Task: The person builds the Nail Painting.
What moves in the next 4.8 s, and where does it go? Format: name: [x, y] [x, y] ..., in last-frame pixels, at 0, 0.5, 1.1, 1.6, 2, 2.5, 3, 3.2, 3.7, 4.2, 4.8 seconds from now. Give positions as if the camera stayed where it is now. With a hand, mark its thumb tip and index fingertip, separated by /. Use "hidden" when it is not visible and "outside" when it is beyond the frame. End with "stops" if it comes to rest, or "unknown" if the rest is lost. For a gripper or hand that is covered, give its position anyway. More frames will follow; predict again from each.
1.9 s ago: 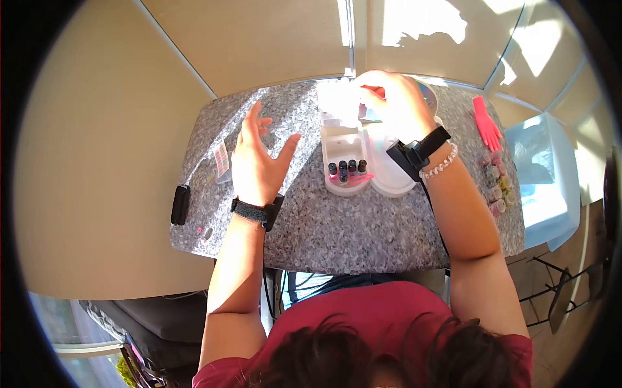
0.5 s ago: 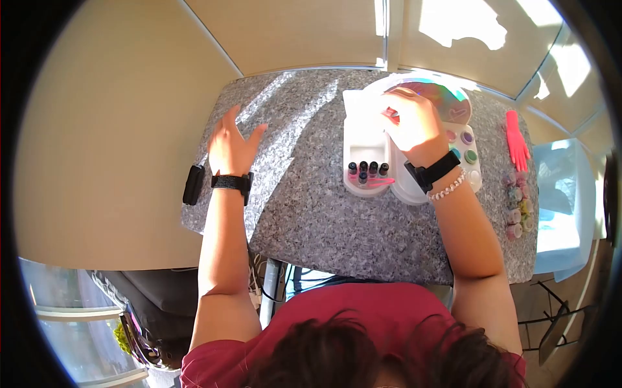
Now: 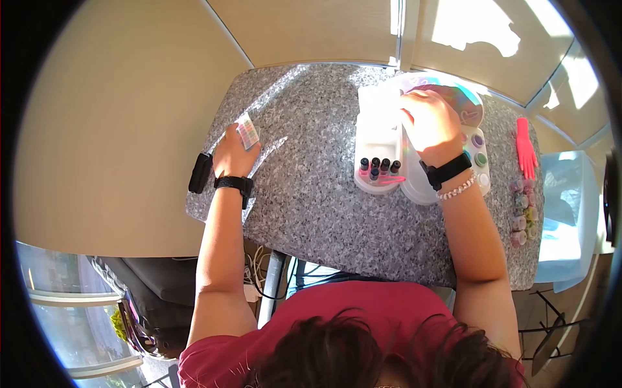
pink nail sticker sheet: [247, 130] [272, 126] [269, 128] [269, 128] [269, 128] [269, 128] [272, 126] [275, 122] [370, 112] hidden hidden
clear plastic sticker sheet: hidden [270, 141] [292, 138] [318, 139] [342, 132] hidden hidden hidden hidden hidden hidden
left hand: [258, 143]/[232, 123] [274, 146]/[243, 116] [284, 146]/[246, 118] [308, 148]/[280, 118] [338, 152]/[291, 97] [281, 128]/[250, 101] [271, 140]/[260, 120] [263, 132]/[255, 117] [334, 138]/[337, 110] [236, 160]/[223, 144] [250, 159]/[244, 155]
right hand: [405, 112]/[398, 104] [395, 113]/[391, 99] [388, 114]/[381, 99] [388, 115]/[373, 100] [379, 112]/[381, 111] [394, 102]/[391, 91] [392, 113]/[389, 105] [388, 108]/[386, 101] [399, 104]/[395, 101] [406, 112]/[404, 105] [405, 121]/[406, 98]

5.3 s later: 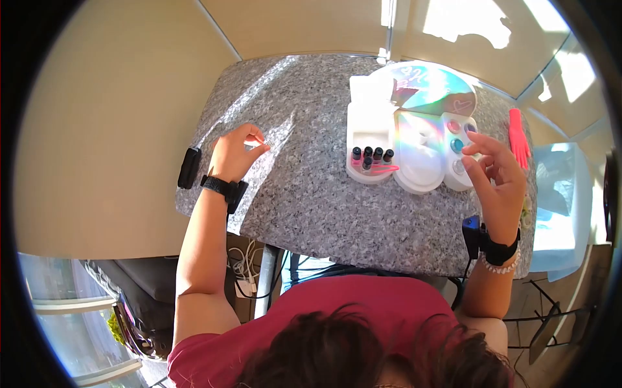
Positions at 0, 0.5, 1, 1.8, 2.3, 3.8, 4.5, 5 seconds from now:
tiny fake nail tip: [265, 145] [368, 114] hidden hidden hidden hidden hidden hidden
green patterned nail foil roll: hidden hidden hidden [529, 221] [500, 221] [466, 210] [462, 208] [459, 214]
yellow patterned nail foil roll: [525, 204] [525, 204] [525, 204] [525, 204] [525, 204] [467, 221] [460, 226] [465, 221]
left hand: [267, 147]/[257, 139] [353, 112]/[353, 110] [355, 116]/[353, 111] [347, 102]/[360, 105] [483, 214]/[482, 207] [463, 211]/[460, 207] [458, 211]/[457, 207] [453, 218]/[457, 208]
right hand: [463, 159]/[469, 135] [502, 216]/[506, 205] [520, 215]/[522, 208] [536, 220]/[540, 220] [518, 224]/[523, 222] [486, 235]/[494, 220] [469, 240]/[475, 228] [475, 232]/[484, 220]

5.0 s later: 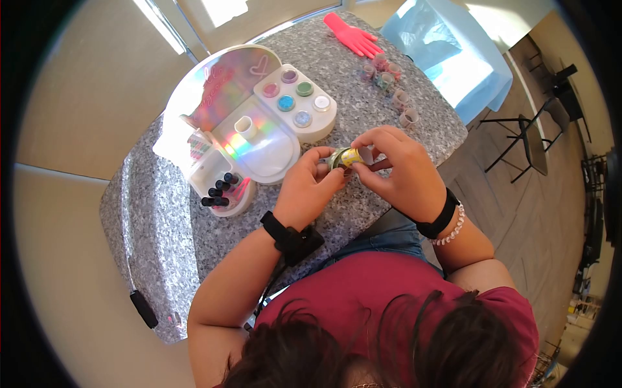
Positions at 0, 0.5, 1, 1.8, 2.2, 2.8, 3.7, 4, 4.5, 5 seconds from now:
green patterned nail foil roll: [337, 159] [334, 168] [353, 175] [344, 175] [343, 174] [345, 178] [331, 175] [329, 176] [329, 178] [335, 178]
yellow patterned nail foil roll: [351, 157] [341, 167] [344, 170] [348, 174] [344, 173] hidden hidden hidden hidden hidden
pink patterned nail foil roll: [393, 71] [393, 71] [393, 71] [393, 71] [393, 71] [393, 72] [338, 159] [335, 164] [332, 174] [335, 175]
left hand: [338, 166]/[336, 151] [344, 184]/[337, 152] [338, 175]/[338, 148] [341, 194]/[339, 178] [342, 191]/[339, 180] [341, 192]/[345, 184] [320, 191]/[324, 173] [317, 191]/[321, 178] [321, 189]/[321, 179] [325, 187]/[322, 173]
right hand: [361, 164]/[360, 146] [359, 174]/[352, 156] [358, 181]/[360, 164] [356, 191]/[361, 175] [353, 188]/[359, 172] [397, 79]/[399, 66] [341, 164]/[340, 146] [341, 172]/[336, 167] [336, 185]/[332, 166] [380, 63]/[375, 49]

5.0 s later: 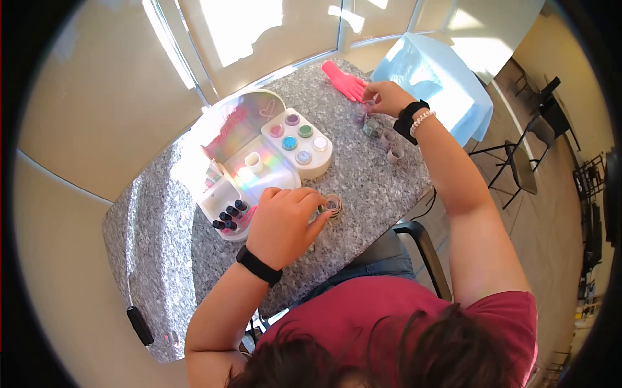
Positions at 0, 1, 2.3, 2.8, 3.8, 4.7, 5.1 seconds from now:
green patterned nail foil roll: [331, 207] [328, 208] [328, 208] [328, 208] [327, 203] [308, 208] [276, 199]
bright pink nail foil roll: [368, 104] [324, 188] [296, 205] [333, 193] [331, 202] hidden hidden
left hand: [324, 213]/[321, 201] [314, 202]/[315, 185] [276, 194]/[288, 192] [298, 203]/[306, 203] [302, 207]/[305, 204] [313, 216]/[299, 190] [280, 207]/[267, 185]
right hand: [370, 106]/[365, 94] [354, 168]/[346, 145] [307, 213]/[307, 208] [338, 198]/[331, 189] [337, 212]/[337, 201] [318, 222]/[313, 201] [327, 217]/[317, 165]

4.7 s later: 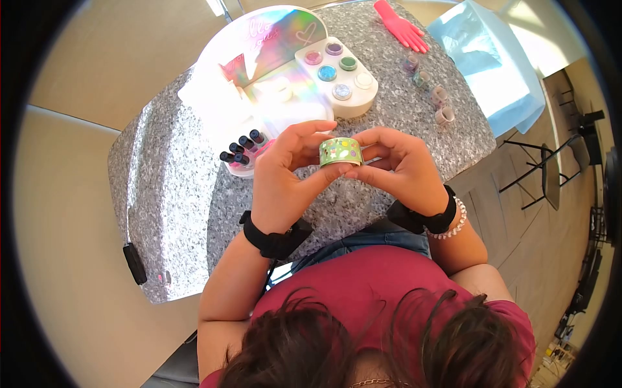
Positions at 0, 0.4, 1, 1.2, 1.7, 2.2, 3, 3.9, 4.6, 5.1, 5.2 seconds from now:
green patterned nail foil roll: [340, 152] [304, 135] [226, 130] [230, 131] [236, 133] stops
white dotted nail foil roll: [445, 116] [445, 116] [445, 116] [445, 116] [441, 118] [435, 119] hidden [327, 160] [335, 144] stops
silvery patterned nail foil roll: [439, 97] [439, 97] [439, 97] [439, 97] hidden hidden [356, 125] hidden [343, 122] hidden hidden
left hand: [345, 164]/[333, 128] [306, 146]/[293, 115] [230, 139]/[219, 113] [228, 137]/[224, 114] [198, 133]/[198, 116] [337, 144]/[344, 134] [343, 149]/[337, 124] [335, 153]/[324, 115] [334, 149]/[313, 108] [332, 146]/[306, 110] [331, 145]/[304, 110]
right hand: [350, 172]/[348, 146] [362, 169]/[362, 103] [408, 154]/[409, 115] [408, 155]/[408, 116] [453, 119]/[460, 96] [444, 133]/[449, 129] [367, 149]/[369, 129] [338, 182]/[342, 111] [349, 162]/[350, 117] [350, 163]/[353, 124] [349, 164]/[352, 125]

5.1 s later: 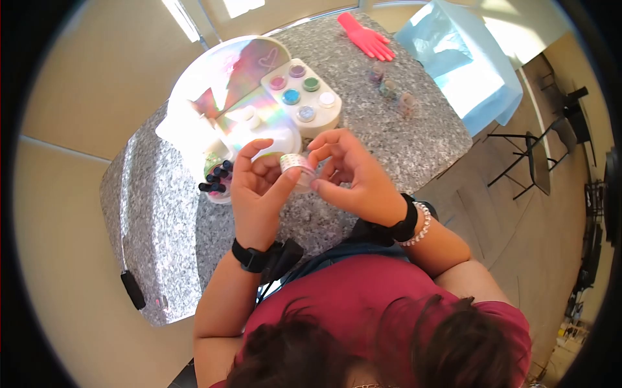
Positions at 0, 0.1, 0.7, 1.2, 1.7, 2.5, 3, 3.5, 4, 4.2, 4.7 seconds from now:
pale pink floral nail foil roll: [406, 105] [406, 105] [406, 105] [407, 100] [381, 128] [318, 161] hidden hidden hidden hidden hidden
left hand: [295, 170]/[269, 137] [294, 169]/[268, 138] [313, 184]/[276, 125] [310, 178]/[276, 127] [308, 179]/[282, 132] [310, 178]/[283, 132] [309, 181]/[282, 135] [292, 179]/[260, 130] [282, 174]/[249, 124] [278, 169]/[244, 125] [285, 164]/[254, 125]
right hand: [313, 184]/[314, 146] [312, 185]/[313, 147] [316, 176]/[317, 149] [406, 102]/[405, 80] [385, 128]/[385, 119] [314, 171]/[314, 145] [310, 165]/[312, 128] [301, 178]/[303, 138] [296, 179]/[301, 136] [293, 182]/[296, 143] [373, 84]/[391, 65]

